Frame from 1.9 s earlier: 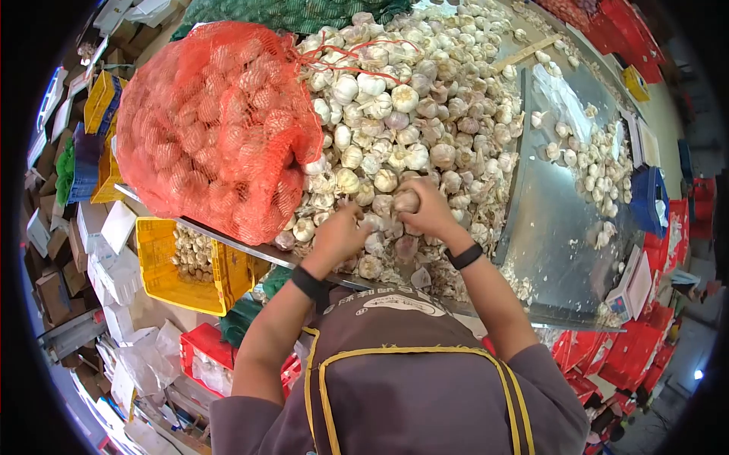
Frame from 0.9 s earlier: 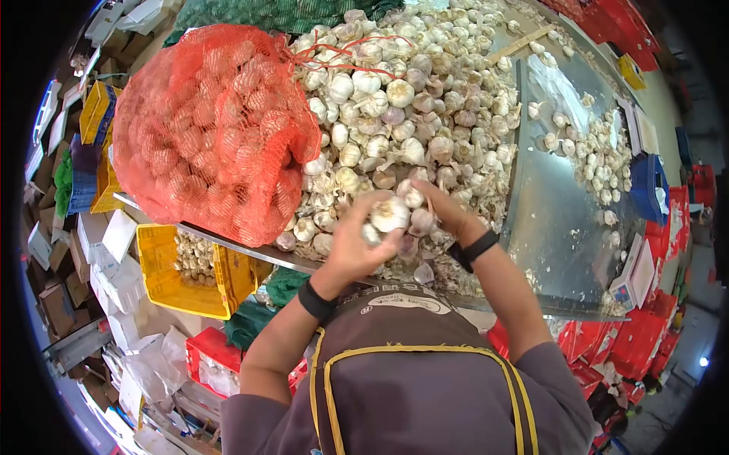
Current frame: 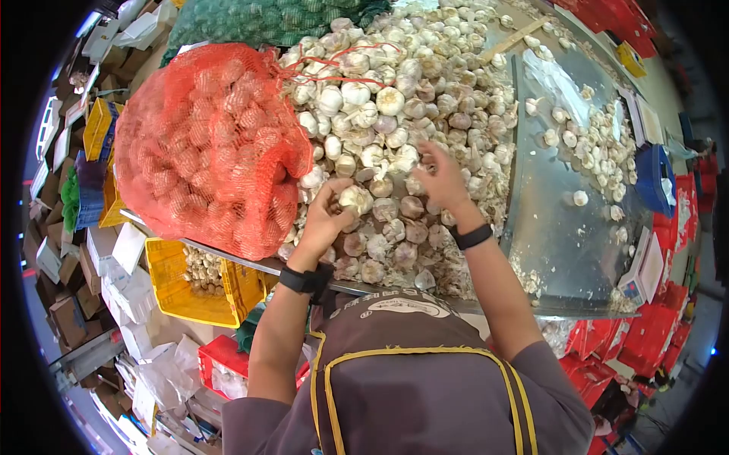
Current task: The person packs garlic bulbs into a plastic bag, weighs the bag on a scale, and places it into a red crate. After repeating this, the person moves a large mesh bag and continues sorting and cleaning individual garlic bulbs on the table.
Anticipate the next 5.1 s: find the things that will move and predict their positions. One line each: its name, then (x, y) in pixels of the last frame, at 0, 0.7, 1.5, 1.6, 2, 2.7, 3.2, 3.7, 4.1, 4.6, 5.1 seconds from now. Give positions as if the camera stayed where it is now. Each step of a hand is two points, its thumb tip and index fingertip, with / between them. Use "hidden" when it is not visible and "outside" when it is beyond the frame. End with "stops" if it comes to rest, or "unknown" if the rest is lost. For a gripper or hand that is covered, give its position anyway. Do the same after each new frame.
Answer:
yellowish garlic bulb: (354, 200) (182, 293) hidden hidden hidden hidden hidden hidden hidden hidden hidden
white garlic bulb: hidden hidden (370, 198) (404, 231) (568, 191) hidden hidden hidden hidden hidden hidden
white garlic bulb: hidden hidden (434, 241) (425, 245) (561, 219) hidden hidden hidden hidden hidden hidden
cream garlic bulb: hidden hidden hidden hidden hidden hidden (392, 206) (373, 214) (408, 220) (429, 215) (427, 230)
white garlic bulb: hidden hidden hidden hidden hidden hidden hidden (357, 241) (395, 245) (400, 214) (405, 217)
white garlic bulb: hidden hidden hidden hidden hidden hidden (457, 218) (444, 217) (433, 219) (452, 223) hidden
left hand: (354, 213)/(351, 182) (186, 298)/(186, 296) (382, 197)/(380, 180) (407, 232)/(409, 211) (387, 226)/(396, 212) (420, 227)/(414, 204) (392, 211)/(395, 199) (354, 205)/(380, 211) (402, 206)/(412, 220) (408, 222)/(402, 205) (408, 230)/(396, 210)
right hand: (415, 171)/(419, 146) (397, 197)/(395, 179) (434, 205)/(404, 210) (428, 210)/(400, 216) (580, 221)/(553, 182) (426, 224)/(431, 197) (460, 220)/(466, 209) (448, 220)/(453, 196) (447, 221)/(425, 214) (468, 225)/(440, 218) (429, 231)/(419, 217)

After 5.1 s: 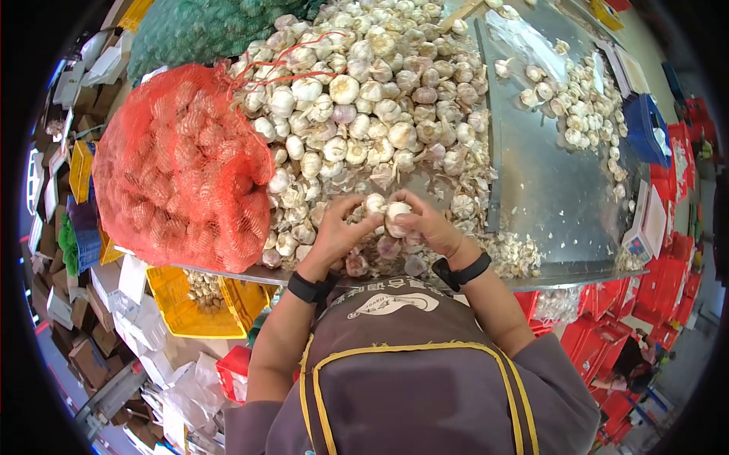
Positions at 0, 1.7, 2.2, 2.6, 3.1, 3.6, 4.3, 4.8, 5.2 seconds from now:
white garlic bulb: hidden hidden (340, 201) (404, 223) (396, 224) hidden hidden hidden hidden
cream garlic bulb: hidden hidden hidden (333, 232) (363, 245) hidden hidden hidden hidden
left hand: (379, 219)/(365, 200) (309, 244)/(291, 238) (314, 257)/(308, 246) (337, 244)/(330, 220) (354, 258)/(345, 228) (309, 238)/(290, 224) (291, 253)/(282, 236) (290, 226)/(267, 207) (292, 234)/(278, 218)
right hand: (398, 218)/(389, 203) (394, 186)/(382, 170) (340, 195)/(331, 183) (385, 215)/(381, 201) (405, 195)/(368, 215) (534, 169)/(503, 146) (305, 225)/(296, 208) (318, 230)/(314, 217) (336, 207)/(318, 211)

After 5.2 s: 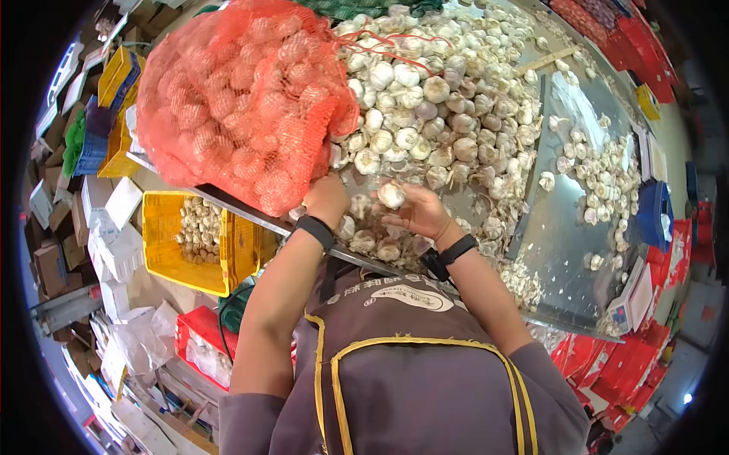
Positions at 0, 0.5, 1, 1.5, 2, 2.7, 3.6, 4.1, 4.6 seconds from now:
white garlic bulb: (391, 195) (345, 207) (298, 220) (213, 253) (247, 262) hidden hidden hidden hidden
beige garlic bulb: hidden hidden (324, 234) (170, 300) hidden hidden hidden hidden hidden
white garlic bulb: hidden hidden hidden hidden hidden hidden (388, 203) (557, 210) hidden
handful of garlic bulbs: hidden hidden hidden hidden hidden hidden (472, 223) (571, 223) hidden
white garlic bulb: hidden hidden hidden hidden hidden hidden hidden (482, 228) (462, 226)
left hand: (340, 199)/(328, 180) (321, 255)/(313, 227) (190, 268)/(187, 258) (165, 301)/(165, 291) (218, 276)/(210, 260) (327, 225)/(335, 212) (398, 220)/(387, 199) (472, 239)/(476, 211) (455, 238)/(461, 206)
right hand: (404, 185)/(383, 183) (356, 221)/(349, 193) (302, 198)/(288, 231) (184, 233)/(195, 256) (232, 247)/(231, 257) (411, 234)/(395, 219) (485, 201)/(449, 212) (585, 217)/(571, 203) (470, 216)/(449, 214)

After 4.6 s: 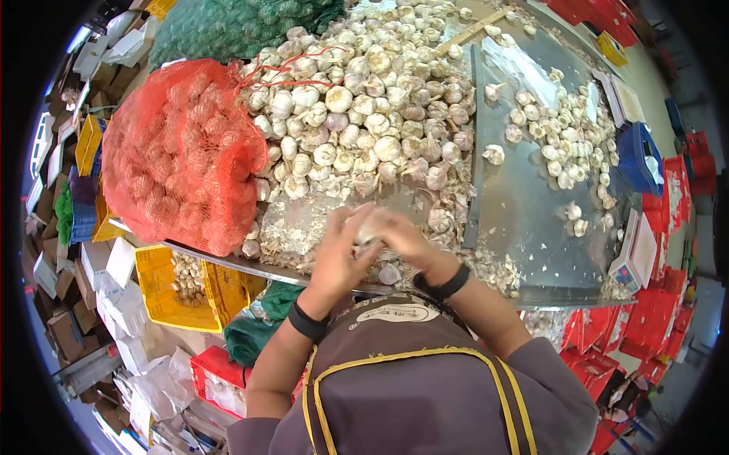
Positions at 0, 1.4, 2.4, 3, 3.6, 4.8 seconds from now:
white garlic bulb: hidden hidden hidden (400, 186) (387, 171) hidden
white garlic bulb: hidden hidden hidden (324, 151) (330, 174) hidden
left hand: (364, 246)/(359, 213) (339, 263)/(330, 246) (365, 260)/(366, 244) (330, 161)/(319, 155) (344, 180)/(336, 164) (310, 189)/(306, 183)
right hand: (379, 219)/(363, 221) (379, 234)/(370, 224) (527, 165)/(505, 151) (400, 183)/(393, 177) (385, 179)/(382, 168) (367, 154)/(370, 143)

